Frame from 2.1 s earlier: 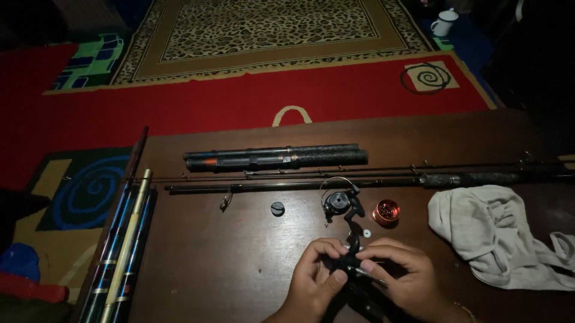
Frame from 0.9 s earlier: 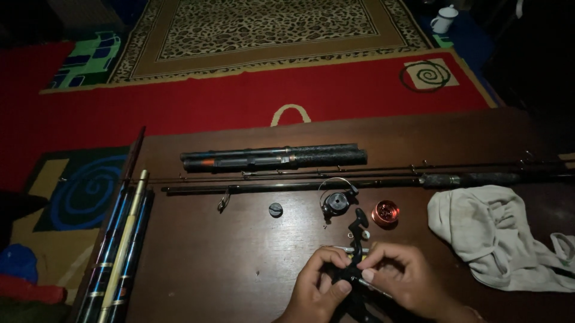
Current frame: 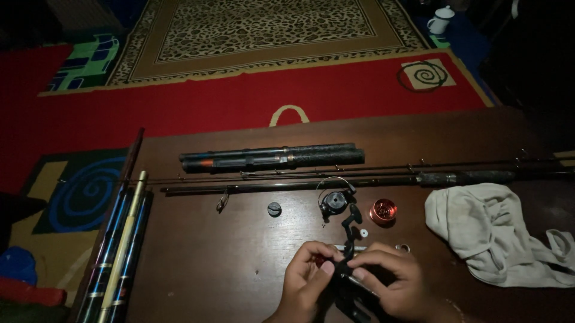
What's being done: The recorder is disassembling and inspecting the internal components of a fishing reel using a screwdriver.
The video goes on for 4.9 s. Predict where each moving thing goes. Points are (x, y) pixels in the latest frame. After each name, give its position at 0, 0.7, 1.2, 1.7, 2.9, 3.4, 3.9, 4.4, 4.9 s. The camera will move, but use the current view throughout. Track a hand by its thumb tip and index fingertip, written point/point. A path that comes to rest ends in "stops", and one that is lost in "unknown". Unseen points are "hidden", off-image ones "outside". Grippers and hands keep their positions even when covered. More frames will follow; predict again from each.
left hand: (331, 269)/(333, 257) (329, 263)/(329, 256) (330, 269)/(330, 250) (332, 276)/(323, 255) (332, 262)/(332, 255) (331, 270)/(343, 258) (332, 265)/(336, 259) (332, 268)/(331, 260) (326, 258)/(331, 248)
right hand: (357, 275)/(352, 266) (350, 277)/(347, 268) (354, 272)/(350, 266) (354, 271)/(352, 263) (354, 282)/(350, 271) (358, 279)/(355, 271) (355, 273)/(349, 264) (359, 273)/(348, 262) (355, 292)/(346, 257)

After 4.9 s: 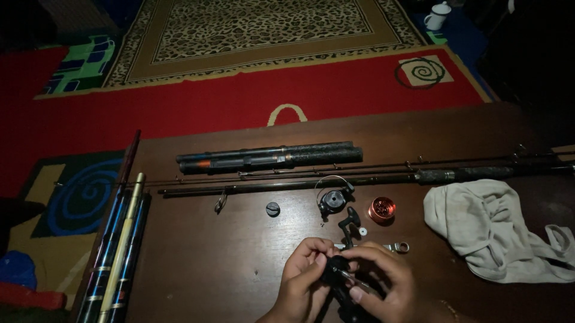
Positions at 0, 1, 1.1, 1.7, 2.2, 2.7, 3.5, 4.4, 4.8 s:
black fishing reel body with crank handle: (339, 271) (337, 272) (338, 271) (338, 269) (336, 272) (337, 269) (337, 265) (331, 256) (332, 255)
left hand: (324, 258)/(329, 248) (324, 260)/(330, 253) (326, 260)/(331, 254) (326, 264)/(322, 260) (325, 262)/(325, 255) (325, 264)/(326, 246) (327, 262)/(317, 249) (304, 238)/(322, 240) (306, 237)/(331, 245)
right hand: (353, 293)/(344, 257) (347, 295)/(343, 255) (342, 297)/(341, 253) (338, 286)/(341, 251) (335, 288)/(338, 255) (338, 284)/(337, 252) (338, 281)/(336, 250) (345, 275)/(346, 234) (348, 273)/(341, 243)

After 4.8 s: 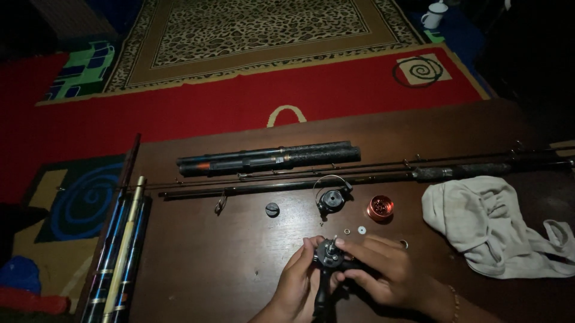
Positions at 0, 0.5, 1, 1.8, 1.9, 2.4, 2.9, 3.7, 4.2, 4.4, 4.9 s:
black fishing reel body with crank handle: (330, 255) (333, 251) (338, 254) (341, 268) (340, 268) (339, 268) (338, 266) (338, 269) (337, 269) (342, 271) (343, 274)
left hand: (304, 237)/(329, 244) (315, 246)/(333, 239) (324, 259)/(330, 230) (329, 277)/(338, 241) (328, 277)/(337, 242) (330, 276)/(337, 246) (328, 276)/(335, 245) (330, 279)/(341, 251) (332, 285)/(339, 251) (338, 282)/(349, 250) (342, 289)/(344, 256)
right hand: (346, 272)/(338, 242) (354, 268)/(344, 235) (356, 275)/(351, 240) (354, 289)/(354, 254) (354, 288)/(355, 252) (354, 288)/(349, 254) (354, 285)/(346, 256) (353, 286)/(345, 260) (358, 291)/(344, 259) (357, 276)/(349, 253) (355, 277)/(352, 260)

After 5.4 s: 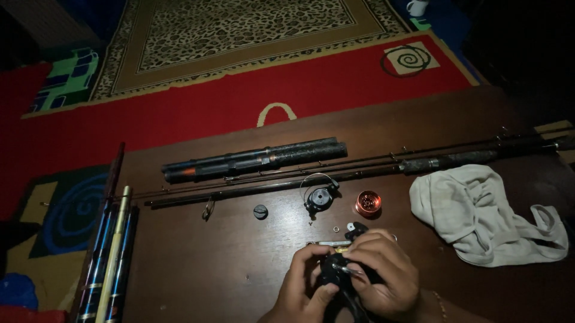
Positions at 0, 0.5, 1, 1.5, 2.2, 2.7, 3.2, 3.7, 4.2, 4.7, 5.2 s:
black fishing reel body with crank handle: (336, 270) (338, 269) (321, 254) (325, 262) (335, 276) (332, 270) (333, 266) (333, 263) (331, 258) (330, 252) (332, 236)
left hand: (334, 286)/(327, 251) (333, 287)/(332, 252) (319, 268)/(319, 233) (324, 277)/(325, 243) (333, 291)/(338, 256) (329, 285)/(336, 251) (327, 283)/(337, 248) (328, 281)/(339, 245) (323, 277)/(336, 241) (321, 267)/(336, 237) (328, 247)/(331, 221)
right hand: (346, 270)/(348, 257) (369, 264)/(367, 254) (370, 236)/(353, 216) (372, 265)/(378, 267) (354, 283)/(386, 276) (386, 252)/(356, 249) (377, 247)/(361, 234) (371, 239)/(350, 224) (370, 234)/(354, 208) (362, 241)/(351, 230) (353, 229)/(339, 215)

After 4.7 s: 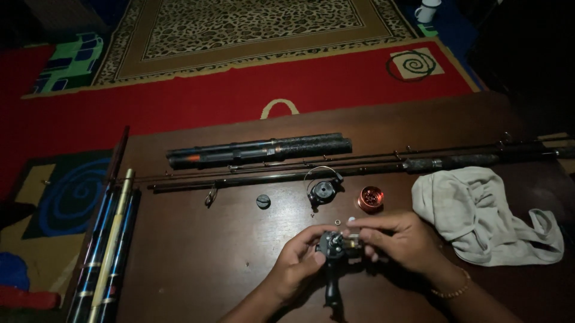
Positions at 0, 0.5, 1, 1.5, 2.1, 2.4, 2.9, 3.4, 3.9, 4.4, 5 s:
black fishing reel body with crank handle: (332, 246) (334, 230) (351, 256) (346, 256) (346, 255) (346, 256) (346, 256) (347, 256) (347, 260) (349, 262) (353, 264)
left hand: (324, 259)/(338, 232) (330, 241)/(333, 215) (342, 267)/(345, 238) (343, 271)/(338, 241) (344, 271)/(338, 241) (343, 271)/(339, 243) (343, 271)/(339, 242) (344, 272)/(340, 243) (347, 274)/(335, 248) (348, 279)/(338, 254) (346, 279)/(344, 251)
right hand: (363, 236)/(352, 226) (355, 224)/(342, 210) (371, 244)/(362, 230) (368, 258)/(361, 241) (363, 260)/(360, 238) (363, 259)/(357, 243) (365, 258)/(354, 243) (363, 256)/(356, 245) (366, 256)/(361, 243) (366, 258)/(359, 247) (370, 259)/(358, 252)

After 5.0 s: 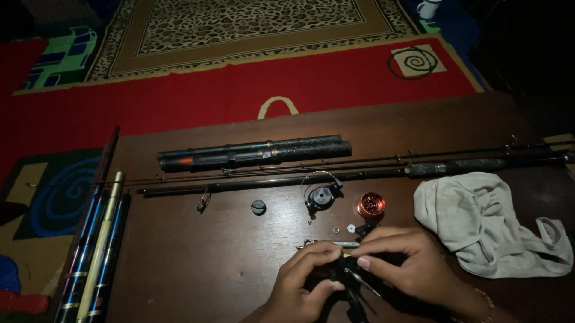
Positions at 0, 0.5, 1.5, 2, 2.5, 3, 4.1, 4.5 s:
left hand: (340, 285)/(338, 257) (339, 283)/(337, 255) (343, 281)/(332, 252) (339, 281)/(331, 255) (339, 279)/(339, 248) (339, 281)/(341, 247) (334, 282)/(347, 248) (331, 277)/(347, 246)
right hand: (364, 265)/(353, 258) (367, 260)/(353, 256) (363, 264)/(356, 255) (361, 264)/(354, 258) (361, 266)/(355, 260) (357, 267)/(354, 260) (363, 275)/(343, 258) (363, 269)/(345, 249)

